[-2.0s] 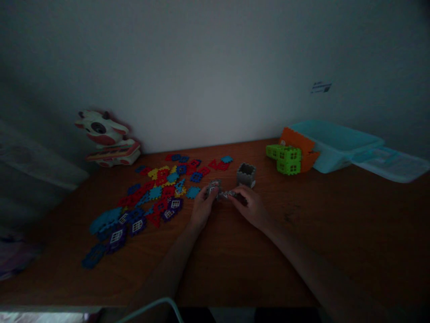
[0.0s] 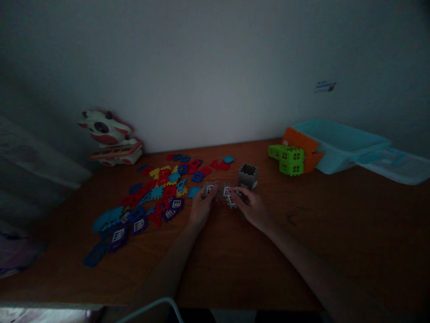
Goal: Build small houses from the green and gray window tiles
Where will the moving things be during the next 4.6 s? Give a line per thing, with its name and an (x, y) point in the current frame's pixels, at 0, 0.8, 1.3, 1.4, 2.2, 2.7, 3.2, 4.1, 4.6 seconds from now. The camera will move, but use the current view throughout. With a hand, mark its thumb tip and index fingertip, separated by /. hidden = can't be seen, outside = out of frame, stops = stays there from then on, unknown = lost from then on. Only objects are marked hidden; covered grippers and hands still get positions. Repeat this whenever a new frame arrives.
gray window tile assembly: (212, 190) (215, 192) (215, 191) (215, 191) (218, 190) (217, 193) (216, 188) (222, 194) (225, 196)
left hand: (217, 186)/(218, 186) (221, 190)/(223, 194) (220, 188)/(223, 195) (220, 188)/(223, 193) (219, 186)/(227, 190) (215, 184)/(220, 187) (208, 183)/(211, 180) (219, 187)/(219, 187) (221, 188)/(222, 187)
right hand: (231, 194)/(228, 190) (232, 196)/(227, 191) (230, 196)/(225, 190) (229, 196)/(224, 189) (229, 196)/(224, 190) (230, 195)/(225, 190) (234, 190)/(235, 180) (228, 196)/(227, 192) (228, 196)/(226, 194)

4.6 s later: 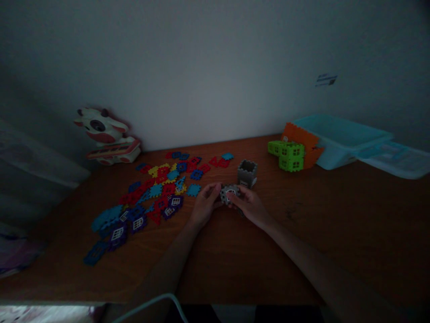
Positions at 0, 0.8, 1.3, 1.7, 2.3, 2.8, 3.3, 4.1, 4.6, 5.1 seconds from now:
gray window tile assembly: (224, 193) (225, 194) (227, 191) (227, 192) (228, 190) (228, 190) (229, 190) (228, 190) (229, 190) (219, 185)
left hand: (220, 185)/(221, 185) (221, 186)/(223, 186) (229, 194)/(224, 184) (228, 195)/(224, 185) (229, 201)/(223, 183) (229, 199)/(223, 183) (229, 198)/(224, 182) (226, 194)/(222, 183) (225, 193)/(221, 184) (212, 181)/(213, 180)

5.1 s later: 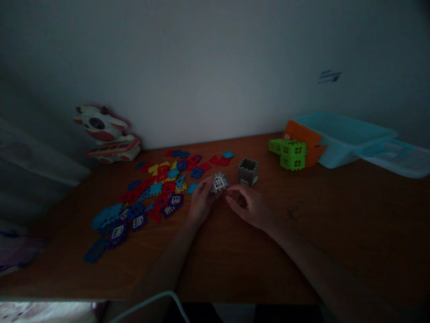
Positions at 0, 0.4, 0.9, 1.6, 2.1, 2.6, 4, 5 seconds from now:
gray window tile assembly: (219, 183) (208, 181) (207, 184) (207, 185) (209, 184) (211, 185) (219, 194) (219, 195)
gray window tile: hidden (242, 205) (242, 205) (240, 203) (237, 191) (236, 191) (226, 193) (227, 193)
left hand: (212, 179)/(213, 178) (196, 177)/(203, 176) (197, 179)/(209, 176) (199, 180)/(211, 177) (199, 179)/(212, 175) (200, 179)/(214, 178) (217, 182)/(221, 186) (217, 183)/(223, 186)
right hand: (228, 199)/(226, 192) (237, 216)/(240, 201) (237, 218)/(232, 197) (235, 204)/(237, 206) (235, 182)/(234, 196) (236, 185)/(238, 194) (224, 204)/(226, 184) (225, 202)/(226, 184)

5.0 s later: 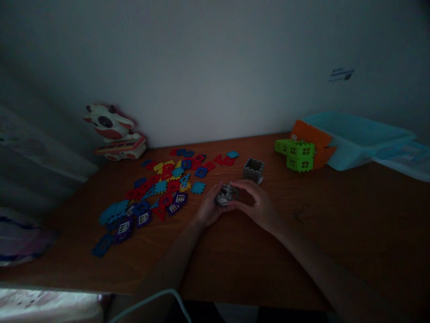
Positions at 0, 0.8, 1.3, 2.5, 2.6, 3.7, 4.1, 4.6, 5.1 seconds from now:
gray window tile: (232, 193) (230, 200) (227, 202) (234, 192) (235, 192) (226, 195) stops
right hand: (230, 202)/(231, 184) (228, 211)/(227, 189) (227, 214)/(224, 192) (231, 204)/(234, 185) (232, 203)/(234, 184) (229, 205)/(226, 190) stops

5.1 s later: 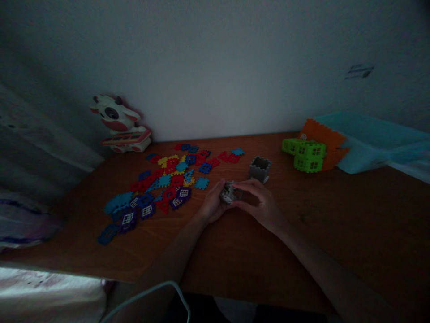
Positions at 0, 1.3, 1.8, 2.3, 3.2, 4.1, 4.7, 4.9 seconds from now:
gray window tile: (232, 192) (235, 189) (242, 183) (244, 183) (244, 183) (232, 189) stops
left hand: (226, 178)/(229, 185) (226, 179)/(233, 183) (219, 177)/(230, 181) (228, 181)/(238, 189) (226, 178)/(238, 184) (223, 178)/(235, 184) stops
right hand: (234, 202)/(232, 186) (234, 200)/(237, 183) (238, 193)/(246, 175) (242, 190)/(248, 176) (243, 191)/(247, 177) (235, 202)/(230, 192) (234, 204)/(232, 198) (235, 201)/(233, 196)

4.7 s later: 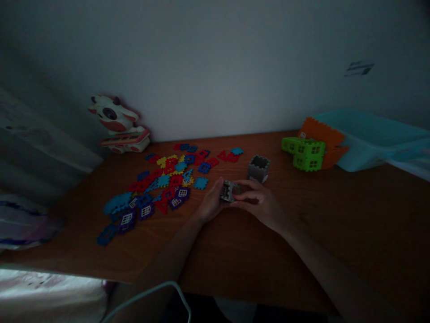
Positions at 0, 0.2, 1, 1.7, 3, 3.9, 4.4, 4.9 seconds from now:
gray window tile assembly: (226, 192) (227, 191) (226, 187) (225, 187) (228, 192) (228, 188) (230, 197) (235, 193)
gray window tile: (231, 190) (233, 189) (232, 187) (242, 180) (239, 191) (234, 186) (236, 194) (241, 192)
left hand: (224, 177)/(232, 184) (224, 177)/(232, 183) (220, 177)/(222, 178) (221, 187)/(223, 180) (225, 205)/(228, 188) (214, 177)/(224, 180) (225, 181)/(239, 195) (226, 177)/(239, 181)
right hand: (233, 203)/(231, 198) (234, 200)/(232, 195) (235, 198)/(228, 188) (241, 192)/(236, 185) (238, 205)/(237, 181) (233, 205)/(237, 172) (236, 210)/(234, 179) (234, 203)/(235, 179)

